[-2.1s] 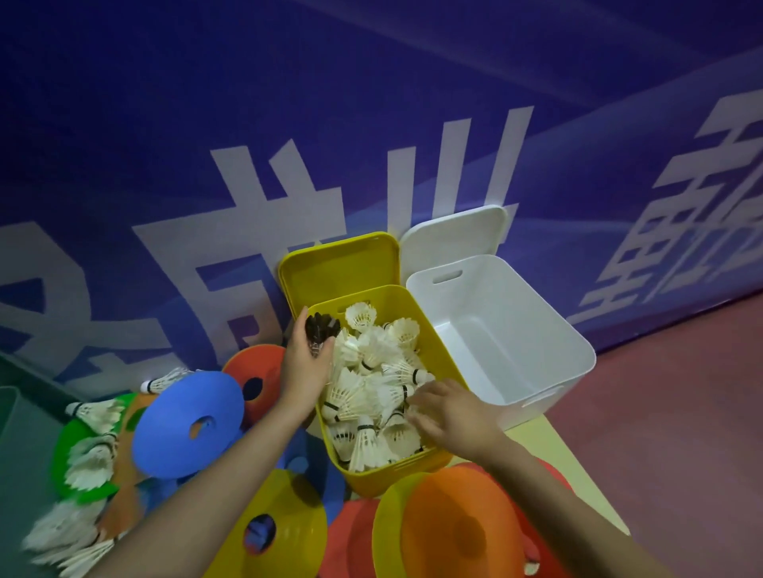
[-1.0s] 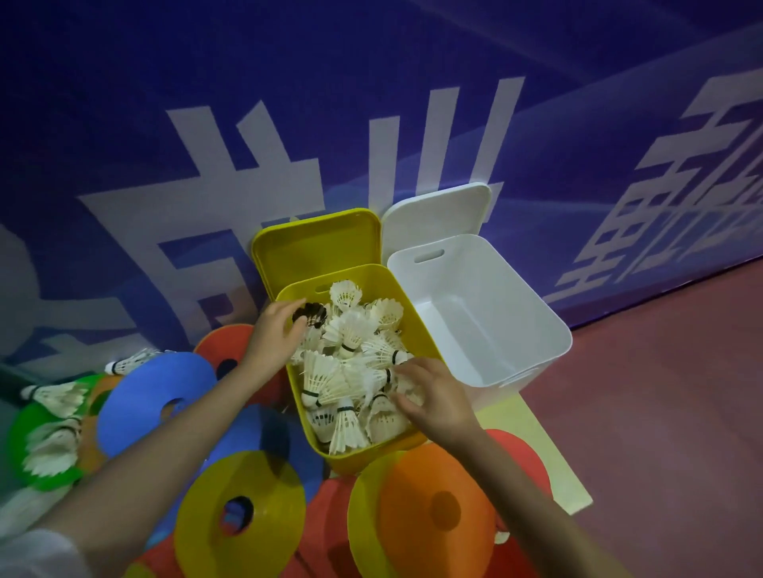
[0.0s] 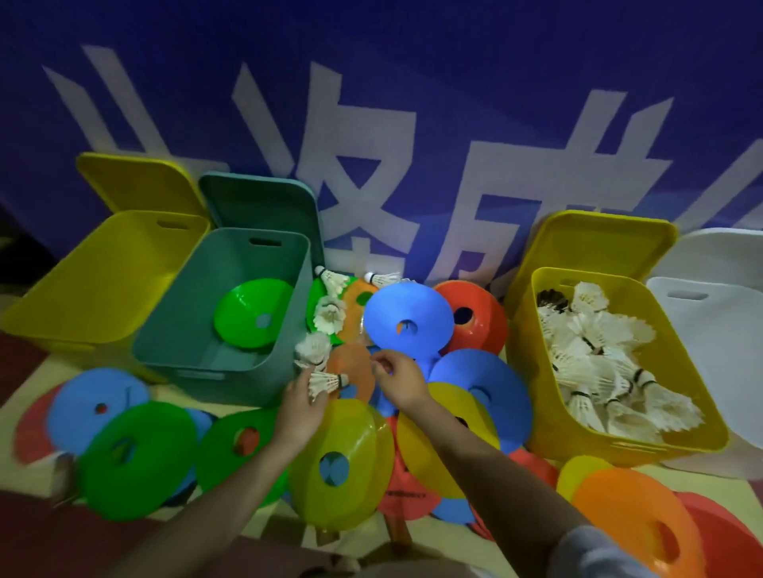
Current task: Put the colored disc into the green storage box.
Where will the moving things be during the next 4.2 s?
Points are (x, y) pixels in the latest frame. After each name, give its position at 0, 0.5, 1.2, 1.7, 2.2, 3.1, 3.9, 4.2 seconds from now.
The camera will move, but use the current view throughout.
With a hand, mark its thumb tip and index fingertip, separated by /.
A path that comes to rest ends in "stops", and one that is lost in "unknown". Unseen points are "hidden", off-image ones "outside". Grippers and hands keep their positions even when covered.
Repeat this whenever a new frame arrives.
white shuttlecock: (312, 350) (312, 350) (350, 343) (408, 307) (558, 310) (576, 297) (578, 310) (577, 312)
white shuttlecock: (325, 383) (318, 379) (436, 330) (510, 331) (674, 324) (650, 354) stops
left hand: (323, 393)/(319, 369) (306, 376)/(305, 350) (361, 355)/(351, 325) (419, 313)/(409, 287) (576, 315)/(563, 276) (590, 302)/(577, 286) (571, 302)/(574, 302) (563, 300)/(567, 291)
right hand: (373, 364)/(371, 360) (331, 394)/(338, 388) (445, 339)/(445, 326) (523, 346)/(522, 324) (692, 339)/(692, 323) (671, 369)/(658, 368) (673, 382)/(671, 397) (677, 348)/(671, 339)

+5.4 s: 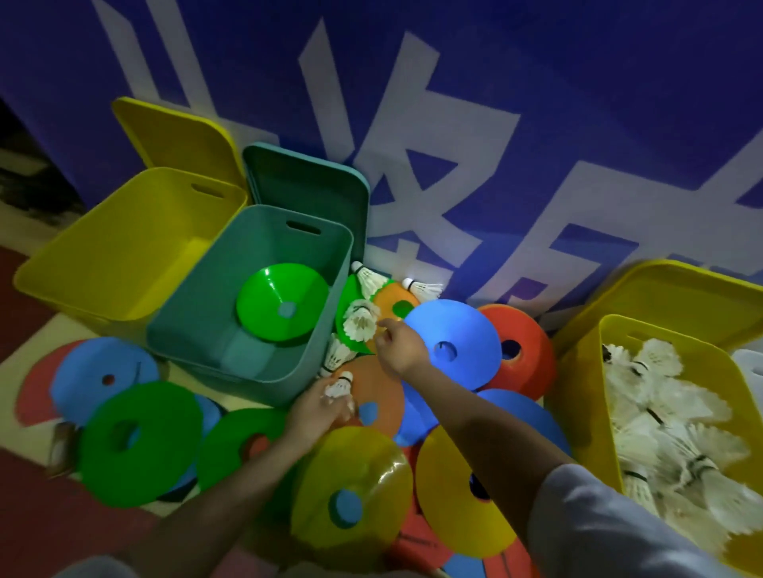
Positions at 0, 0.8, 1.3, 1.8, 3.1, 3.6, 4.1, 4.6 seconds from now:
white shuttlecock: (340, 390) (333, 381) (355, 371) (514, 380) (687, 357) (648, 343) (655, 342) hidden
white shuttlecock: (360, 319) (362, 323) (398, 331) (604, 362) (735, 457) (728, 456) stops
left hand: (347, 400)/(338, 384) (332, 384)/(330, 375) (346, 367)/(347, 360) (499, 372)/(493, 361) (685, 352)/(700, 340) (644, 345)/(653, 324) (639, 361)/(642, 351) (684, 373)/(688, 365)
right hand: (379, 334)/(379, 323) (363, 331)/(387, 294) (398, 327)/(401, 322) (611, 356)/(607, 352) (742, 485)/(743, 451) (738, 484)/(724, 462) stops

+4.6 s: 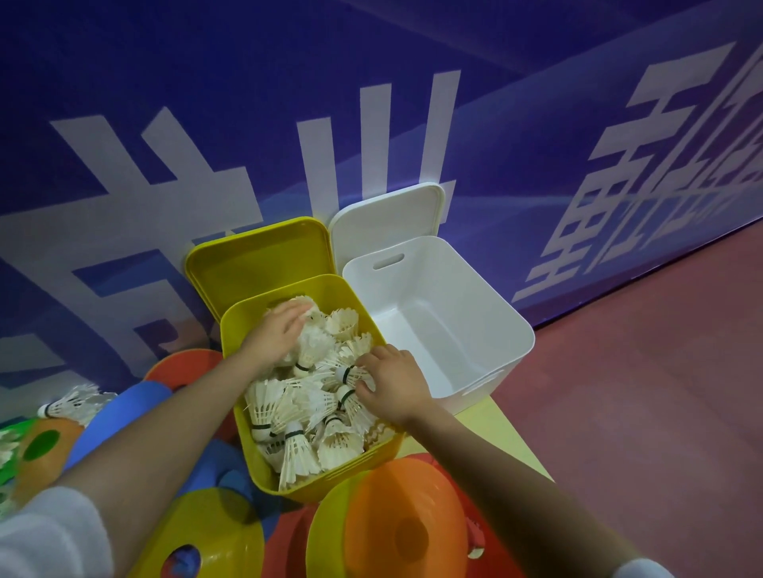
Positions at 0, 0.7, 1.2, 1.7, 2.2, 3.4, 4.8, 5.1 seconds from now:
white shuttlecock: hidden hidden hidden hidden hidden outside (83, 452) (221, 415)
white shuttlecock: (95, 406) (95, 406) (95, 406) (95, 406) (95, 406) (94, 402) (266, 344) (346, 367)
left hand: (303, 314)/(312, 303) (287, 299)/(289, 298) (288, 317)/(291, 293) (254, 299)/(253, 275) outside outside (98, 459)/(69, 425) (233, 418)/(211, 377)
right hand: (359, 377)/(358, 362) (359, 381)/(360, 368) (358, 379)/(358, 364) (347, 351)/(346, 343) (82, 463)/(83, 446) (67, 421)/(105, 393) (251, 355)/(268, 333) (337, 380)/(348, 358)

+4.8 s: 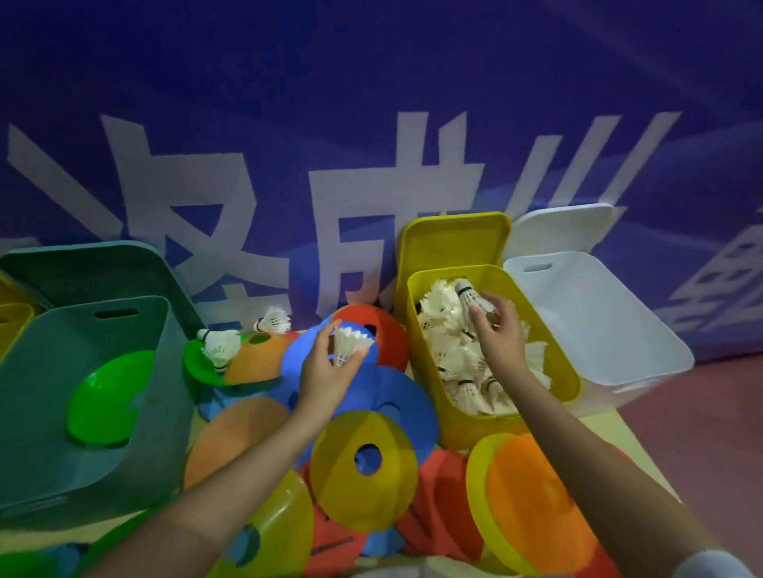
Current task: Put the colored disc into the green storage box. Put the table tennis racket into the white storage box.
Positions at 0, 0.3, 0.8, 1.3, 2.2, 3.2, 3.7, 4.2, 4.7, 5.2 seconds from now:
white shuttlecock: (349, 343) (441, 345) (471, 368) (472, 369) (472, 369) (472, 369) hidden hidden hidden hidden
white shuttlecock: (476, 303) (525, 339) (524, 338) (529, 356) (529, 356) (529, 356) hidden hidden hidden hidden
orange disc cone: (551, 503) (551, 503) (551, 503) (551, 503) (551, 502) (645, 431) (612, 343) (463, 353) (424, 341) (280, 323)
red disc cone: (620, 501) (620, 501) (620, 501) (620, 501) (626, 525) (644, 492) (685, 441) (544, 384) (522, 373) (408, 336)
left hand: (363, 350)/(342, 323) (456, 349)/(434, 316) (478, 377)/(470, 344) (500, 374)/(496, 355) (527, 491)/(518, 459) (640, 410)/(654, 386) (593, 319)/(602, 303) (479, 381)/(471, 382) (392, 363)/(370, 343) (232, 363)/(216, 335)
right hand: (473, 306)/(480, 294) (526, 345)/(529, 332) (522, 359)/(521, 336) (586, 367)/(586, 346) (649, 534)/(685, 528) (723, 532)/(703, 520) outside/(760, 465) (613, 387)/(607, 369) (592, 372)/(585, 350) (465, 338)/(465, 310)

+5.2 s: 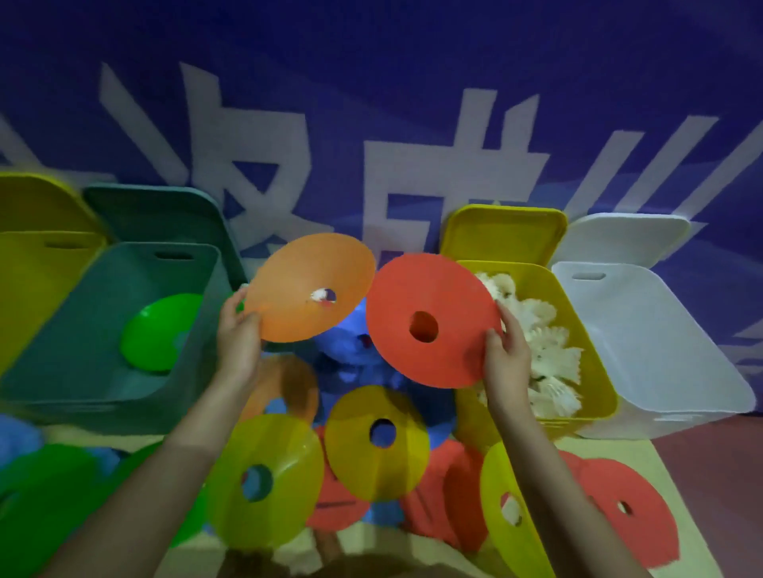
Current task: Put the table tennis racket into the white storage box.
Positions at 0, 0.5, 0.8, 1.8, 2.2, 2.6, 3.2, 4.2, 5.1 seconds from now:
orange disc cone: (310, 287) (74, 311) (133, 322) hidden hidden hidden hidden hidden hidden
red disc cone: (433, 321) (229, 326) (217, 312) (102, 324) (94, 339) stops
green disc cone: (155, 495) (155, 495) (155, 495) (155, 495) (155, 495) (159, 490) (168, 488) (153, 498) (32, 456)
yellow disc cone: (265, 480) (265, 480) (265, 480) (265, 480) (265, 480) (256, 482) (257, 485) (247, 489) (268, 408)
left hand: (261, 317)/(250, 288) (44, 312)/(45, 288) (123, 323)/(123, 307) (68, 302)/(70, 278) (66, 349)/(93, 336) (127, 474)/(131, 457) (158, 471)/(140, 437) (132, 474)/(138, 444) (3, 453)/(86, 392)
right hand: (491, 331)/(496, 303) (292, 349)/(305, 323) (279, 339)/(293, 313) (147, 321)/(162, 304) (289, 379)/(297, 370) (264, 457)/(311, 424) (297, 440)/(306, 429) (293, 443)/(298, 433) (330, 385)/(324, 379)

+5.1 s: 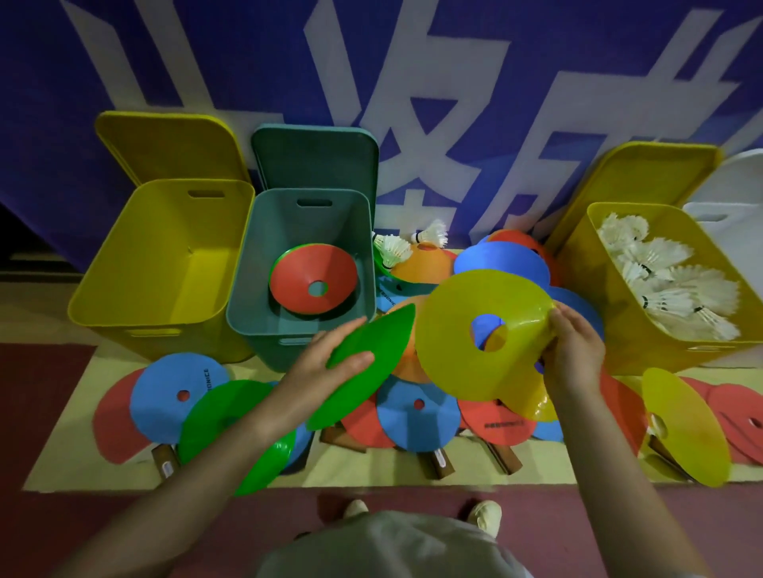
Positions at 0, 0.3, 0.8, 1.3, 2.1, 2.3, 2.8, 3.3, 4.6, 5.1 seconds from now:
green disc cone: (361, 364) (364, 294) (303, 221) (311, 248) (289, 281) stops
yellow disc cone: (485, 334) (452, 279) (357, 211) (376, 200) (316, 256) (315, 267) (318, 273) stops
orange disc cone: (408, 346) (408, 346) (408, 346) (408, 346) (408, 346) (408, 346) (408, 346) (427, 337) (468, 334) (473, 325)
yellow and red disc cone: (531, 399) (531, 399) (531, 399) (531, 399) (531, 399) (531, 399) (531, 399) (523, 370) (520, 336) (547, 341)
left hand: (369, 356)/(370, 314) (349, 286)/(359, 264) (265, 230)/(243, 197) (284, 254)/(267, 229) (245, 249)/(240, 232) (246, 250)/(240, 231) (278, 237)/(281, 218) (419, 337)/(415, 318) (437, 332)/(424, 304) (430, 317)/(434, 290)
right hand: (551, 311)/(546, 305) (508, 249)/(504, 243) (380, 221)/(377, 224) (377, 226)/(375, 227) (309, 264)/(309, 265) (305, 291)/(307, 290) (356, 249)/(348, 241) (552, 340)/(552, 333) (542, 353)/(555, 314) (614, 337)/(621, 310)

